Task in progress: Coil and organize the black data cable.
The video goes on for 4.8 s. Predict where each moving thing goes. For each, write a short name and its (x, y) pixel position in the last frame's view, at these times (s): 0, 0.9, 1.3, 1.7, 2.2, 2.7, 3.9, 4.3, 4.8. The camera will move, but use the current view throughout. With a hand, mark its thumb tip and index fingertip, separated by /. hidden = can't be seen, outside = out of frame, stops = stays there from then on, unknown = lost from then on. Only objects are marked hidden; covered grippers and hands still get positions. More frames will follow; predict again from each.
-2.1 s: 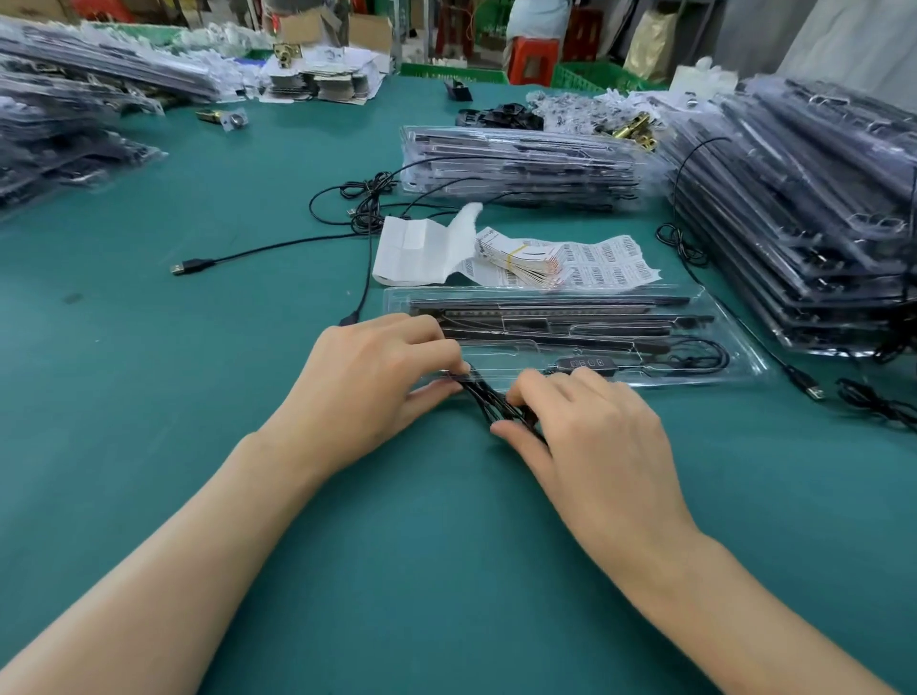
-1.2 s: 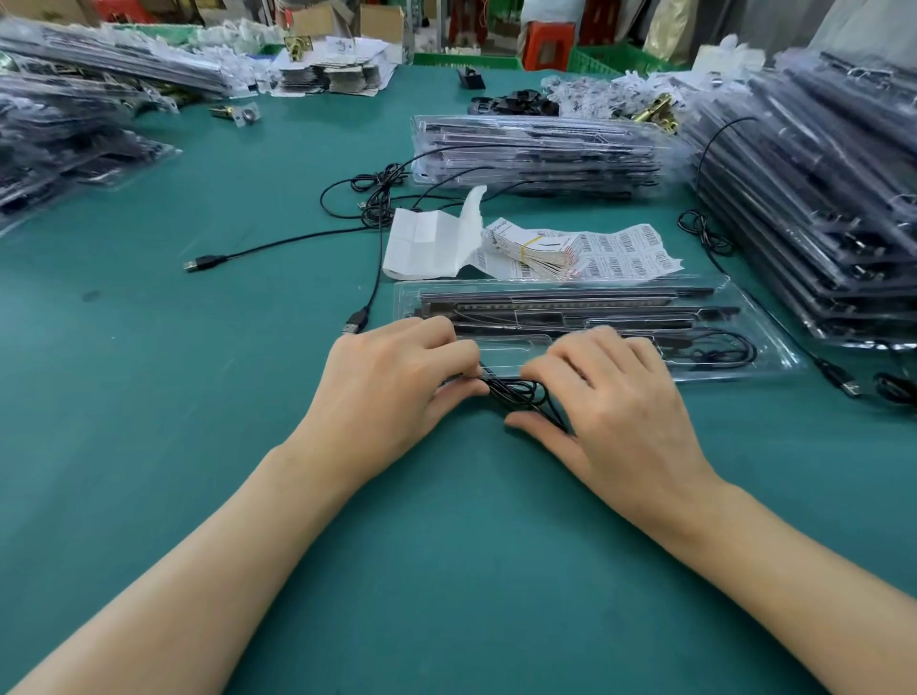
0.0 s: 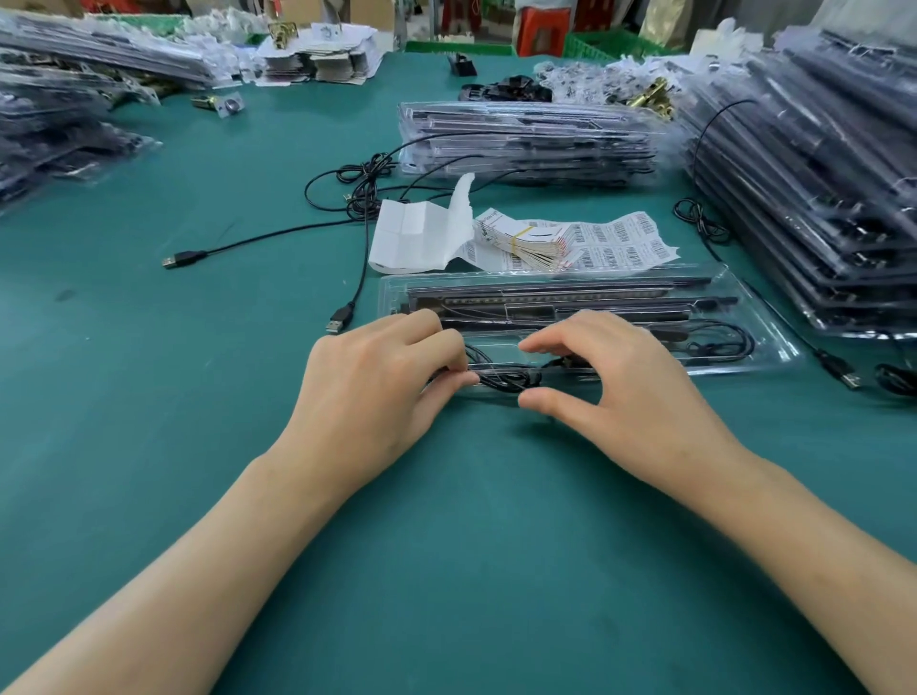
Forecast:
coiled black USB cable: (487, 373) (495, 375) (507, 377) (497, 367) (497, 368) (491, 357) (477, 353) stops
left hand: (469, 361)/(445, 371) (478, 369)/(465, 374) (494, 372)/(486, 368) (481, 380)/(477, 377) (474, 373)/(474, 394) (472, 382)/(491, 383) (479, 403)/(464, 400) (490, 432)/(484, 388) (505, 431)/(498, 394)
right hand: (523, 394)/(524, 350) (548, 413)/(535, 357) (531, 404)/(531, 356) (509, 376)/(535, 362) (509, 386)/(520, 362) (514, 380)/(522, 356) (528, 371)/(545, 372) stops

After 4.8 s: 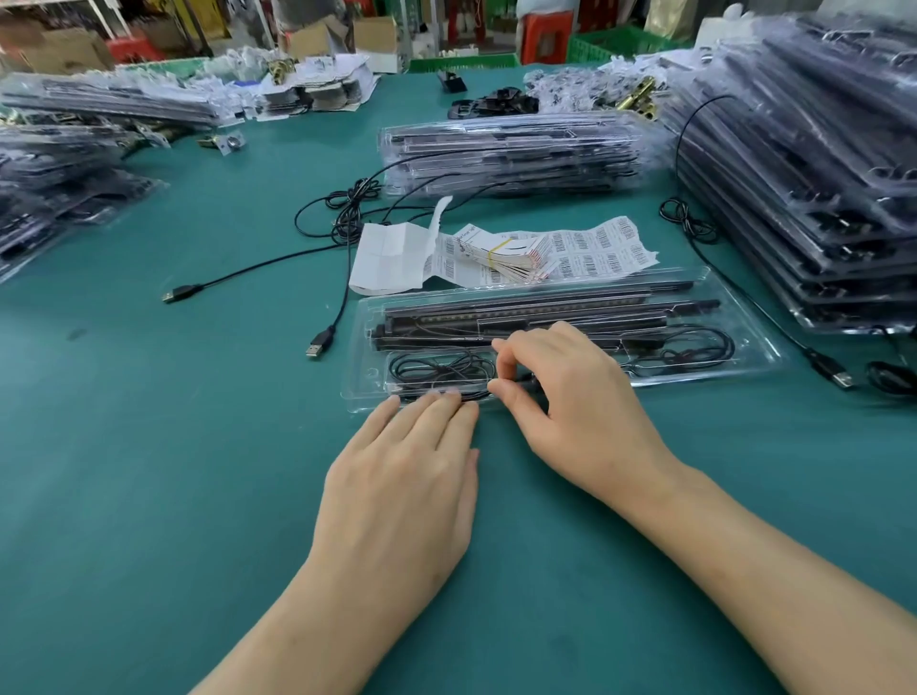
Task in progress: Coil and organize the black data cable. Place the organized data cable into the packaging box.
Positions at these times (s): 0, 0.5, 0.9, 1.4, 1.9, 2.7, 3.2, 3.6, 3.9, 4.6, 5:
small white product card: hidden hidden hidden hidden hidden hidden hidden hidden (482, 243) (533, 238) (547, 241)
left hand: (467, 449)/(466, 411) (467, 444)/(466, 440) (455, 454)/(457, 430) (440, 483)/(456, 420) (441, 471)/(463, 414) (435, 369)/(446, 360) (451, 413)/(462, 373) (448, 397)/(462, 375) (440, 388)/(448, 378) (541, 245)/(542, 206) (557, 260)/(558, 232)
right hand: (497, 384)/(513, 386) (498, 385)/(513, 385) (495, 387)/(510, 387) (496, 387)/(511, 386) (496, 383)/(511, 382) (494, 397)/(482, 371) (491, 398)/(480, 370) (497, 255)/(525, 227) (494, 268)/(519, 259) (538, 252)/(550, 236) (541, 256)/(548, 237)

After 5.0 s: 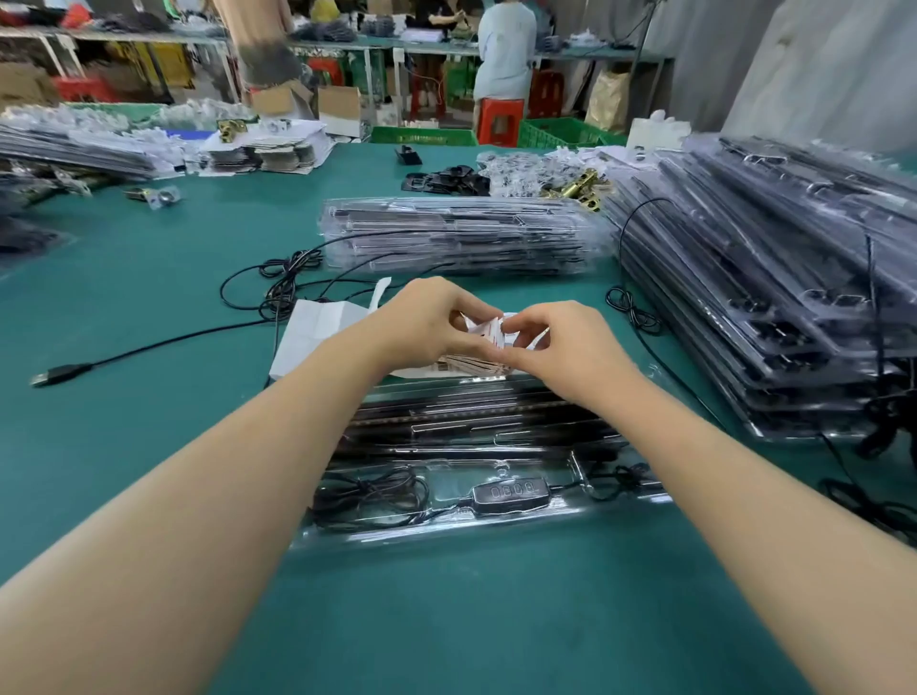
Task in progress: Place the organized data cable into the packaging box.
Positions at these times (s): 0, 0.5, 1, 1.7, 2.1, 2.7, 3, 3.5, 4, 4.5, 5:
small white product card: (494, 331) (472, 333) (515, 342) (465, 423) (353, 469) (347, 604) (326, 603) (285, 614) (299, 617) (299, 609) (287, 610)
left hand: (505, 352)/(506, 321) (499, 358)/(507, 320) (489, 369)/(496, 327) (412, 429)/(431, 405) (312, 501)/(333, 466) (284, 574)/(304, 517) (281, 551)/(275, 537) (274, 542)/(262, 542) stops
right hand: (488, 347)/(496, 325) (478, 326)/(496, 354) (554, 329)/(567, 349) (522, 398)/(547, 396) (369, 523)/(361, 485) (398, 574)/(374, 597) (375, 571)/(355, 600) (334, 567)/(319, 585) (341, 594)/(311, 599) (345, 591)/(313, 599) (347, 599)/(316, 618)

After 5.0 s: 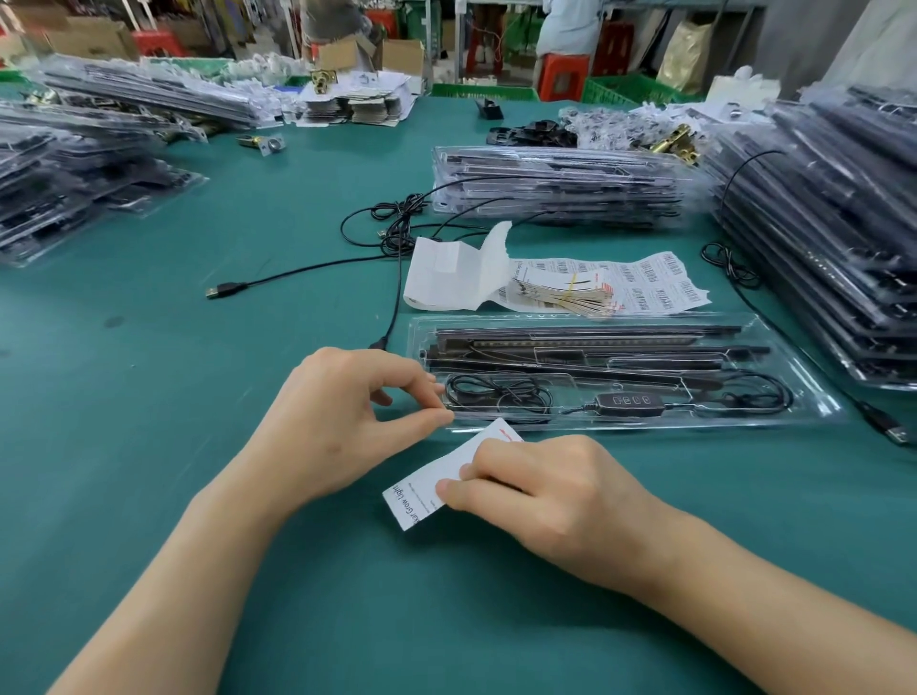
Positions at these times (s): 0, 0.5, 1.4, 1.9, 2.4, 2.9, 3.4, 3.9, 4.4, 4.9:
small white product card: (451, 473) (452, 445) (499, 421) (507, 410) (508, 412) (510, 406) (520, 405) (538, 405) (518, 407) (512, 411)
left hand: (447, 412)/(439, 415) (447, 417)/(439, 417) (449, 419)/(437, 420) (458, 430)/(444, 409) (455, 431)/(459, 419) (459, 429)/(467, 415) (470, 425)/(501, 406) (507, 426)/(533, 412) (452, 453)/(435, 443) (434, 458)/(439, 446)
right hand: (495, 473)/(473, 482) (505, 442)/(484, 452) (505, 431)/(517, 434) (499, 483)/(503, 414) (540, 488)/(546, 433) (544, 498)/(544, 435) (586, 439)/(582, 386) (591, 444)/(586, 400) (592, 446)/(563, 409) (569, 458)/(541, 421)

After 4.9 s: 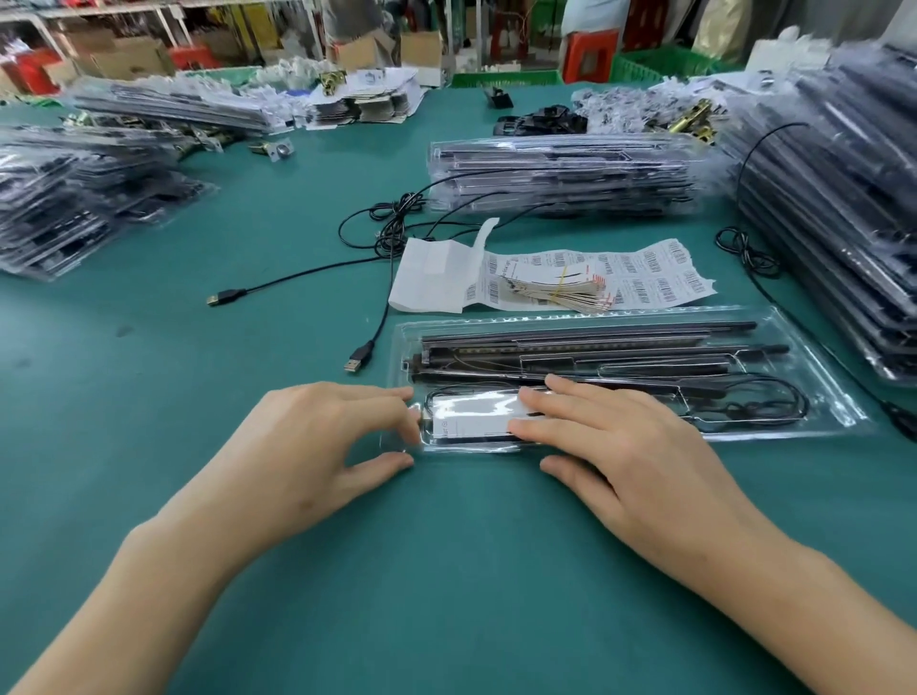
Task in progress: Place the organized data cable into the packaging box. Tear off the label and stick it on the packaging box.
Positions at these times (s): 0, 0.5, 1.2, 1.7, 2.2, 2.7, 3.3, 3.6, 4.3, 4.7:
coiled black USB cable: hidden hidden hidden hidden hidden (497, 408) (472, 413) (467, 410) (471, 447) (482, 449)
clear plastic blister package with black light bars: (616, 378) (615, 378) (634, 372) (674, 381) (645, 412) (646, 398) (625, 483) (611, 481) (650, 493) (657, 496)
small white product card: (490, 416) (491, 411) (497, 383) hidden hidden hidden (500, 405) (493, 405) (507, 432) (512, 434)
left hand: (406, 464)/(410, 453) (382, 440)/(411, 424) (409, 400)/(403, 387) (410, 406)/(396, 405) (405, 454)/(398, 444) (418, 399)/(415, 403) (422, 351)/(425, 392) (411, 349)/(413, 392) (513, 446)/(482, 387) (507, 433)/(490, 388)
right hand: (550, 465)/(520, 426) (542, 464)/(519, 426) (565, 398)/(540, 376) (553, 395)/(548, 353) (555, 433)/(556, 397) (573, 358)/(568, 350) (528, 343)/(548, 384) (531, 367)/(524, 376) (564, 401)/(548, 375) (564, 409)/(551, 386)

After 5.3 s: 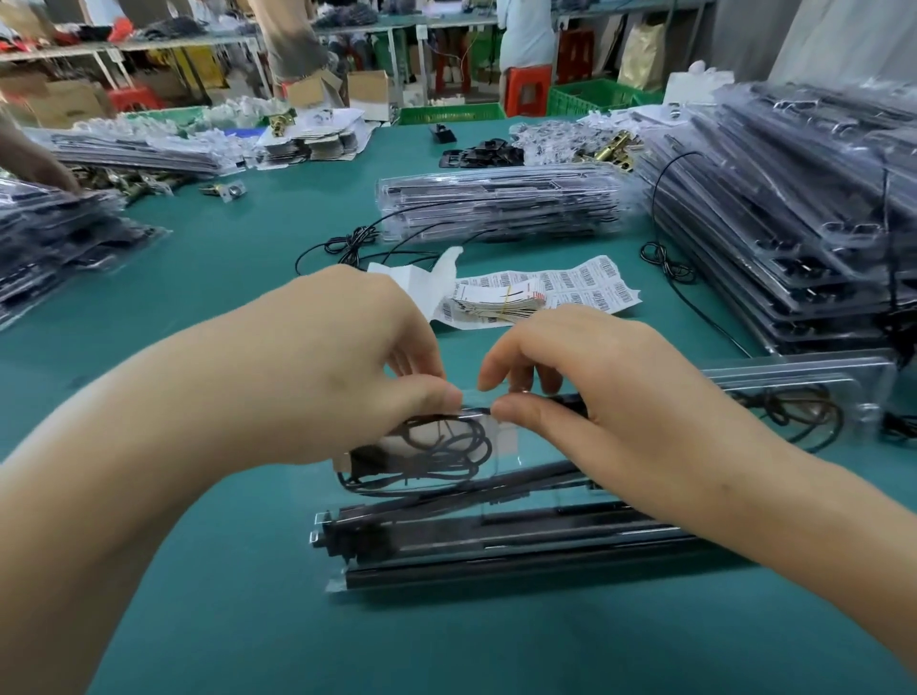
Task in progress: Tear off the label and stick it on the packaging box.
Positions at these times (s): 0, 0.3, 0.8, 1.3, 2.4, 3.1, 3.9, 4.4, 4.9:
coiled black USB cable: (424, 453) (418, 447) (417, 443) (409, 444) (347, 444) (379, 440) stops
clear plastic blister package with black light bars: (590, 476) (582, 474) (554, 488) (512, 492) (516, 484) (500, 485) stops
small white product card: (456, 441) (449, 439) (448, 434) (434, 443) hidden (405, 443) stops
long white barcode label sheet: (494, 294) (494, 294) (494, 294) (494, 294) (494, 294) (436, 300) (388, 319) (407, 310) (453, 299)
small sticker label: hidden hidden hidden hidden hidden hidden (356, 288) (374, 274) (501, 271)
left hand: (475, 386)/(440, 402) (456, 393)/(456, 365) (444, 389)/(443, 394) (442, 396)/(449, 396) (525, 431)/(512, 398) (332, 279)/(340, 271) (348, 291)/(336, 274) (326, 295)/(315, 278) (390, 298)/(374, 279)
right hand: (497, 404)/(483, 388) (488, 393)/(467, 379) (471, 388)/(471, 399) (558, 408)/(549, 402) (546, 378)/(553, 378) (448, 317)/(442, 310) (354, 281)/(361, 282) (382, 267)/(385, 281) (537, 256)/(538, 266)

